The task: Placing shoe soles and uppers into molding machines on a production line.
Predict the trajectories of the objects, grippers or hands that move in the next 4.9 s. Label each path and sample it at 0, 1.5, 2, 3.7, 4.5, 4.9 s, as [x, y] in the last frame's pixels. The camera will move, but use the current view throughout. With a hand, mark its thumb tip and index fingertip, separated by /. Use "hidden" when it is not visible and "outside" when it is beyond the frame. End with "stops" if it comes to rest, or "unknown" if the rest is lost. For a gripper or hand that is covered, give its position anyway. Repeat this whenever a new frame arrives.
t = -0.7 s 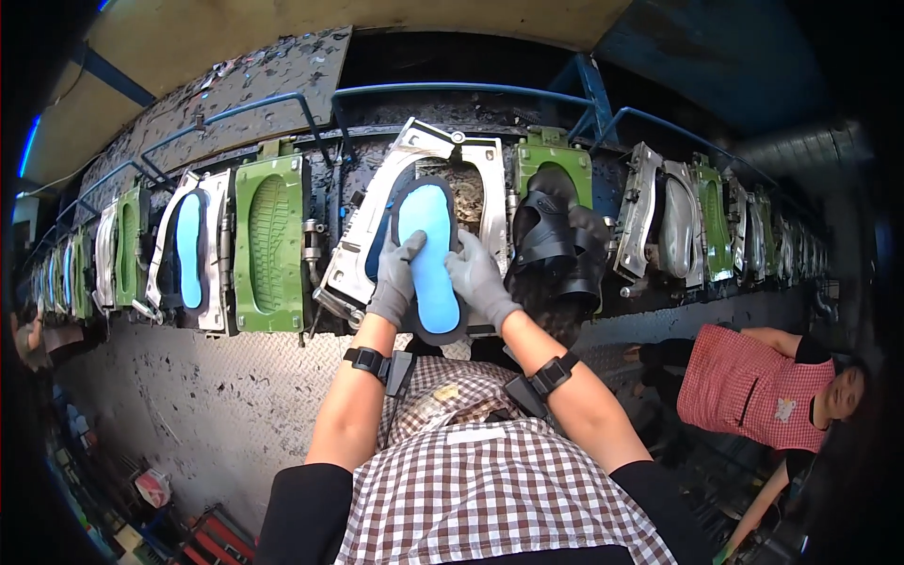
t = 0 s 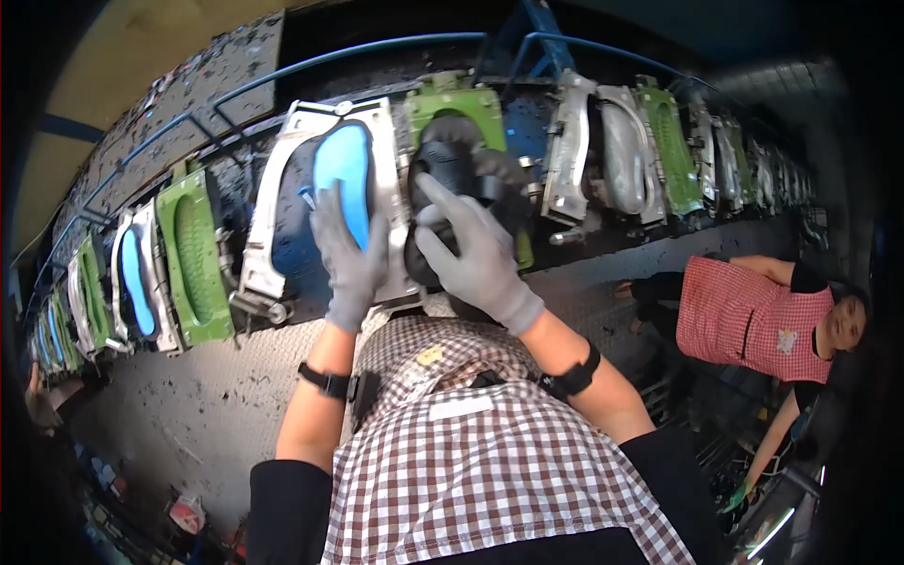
black sandal upper with blue insole: [445, 177] [839, 241] [602, 119] [603, 131] [604, 141] [605, 145]
black sandal upper with blue insole: [500, 198] [500, 198] [500, 198] [500, 198] [688, 137] [747, 189]
left hand: [384, 220]/[333, 183] [558, 121]/[560, 128] [561, 170]/[571, 174] [612, 156]/[595, 125] [685, 164]/[671, 153] [705, 203]/[700, 181]
right hand: [428, 232]/[429, 178] [821, 251]/[824, 252] [602, 169]/[599, 145] [673, 218]/[661, 150] [751, 206]/[750, 186] [734, 207]/[730, 201]

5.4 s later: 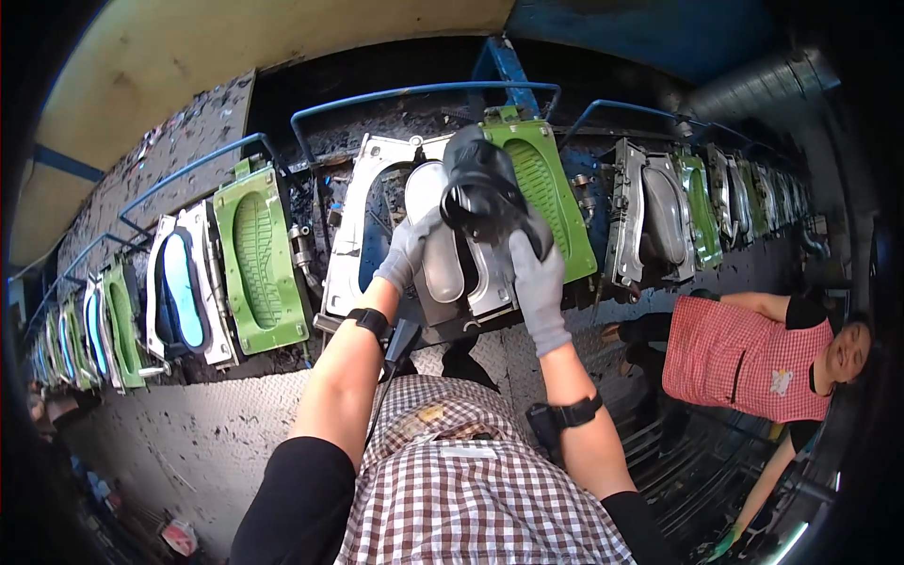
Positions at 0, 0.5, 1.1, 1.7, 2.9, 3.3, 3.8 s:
black sandal upper with blue insole: [484, 191] [429, 197] [433, 252] [456, 217] [565, 225] hidden hidden
left hand: [434, 212]/[436, 207] [456, 315]/[443, 291] [424, 235]/[411, 220] [435, 215]/[404, 203] [640, 306]/[645, 297] [655, 299]/[649, 290] [641, 282]/[640, 278]
right hand: [516, 231]/[528, 210] [436, 263]/[426, 241] [444, 257]/[457, 232] [468, 229]/[460, 201] [701, 306]/[699, 296] [725, 320]/[728, 312] [780, 513]/[783, 518]

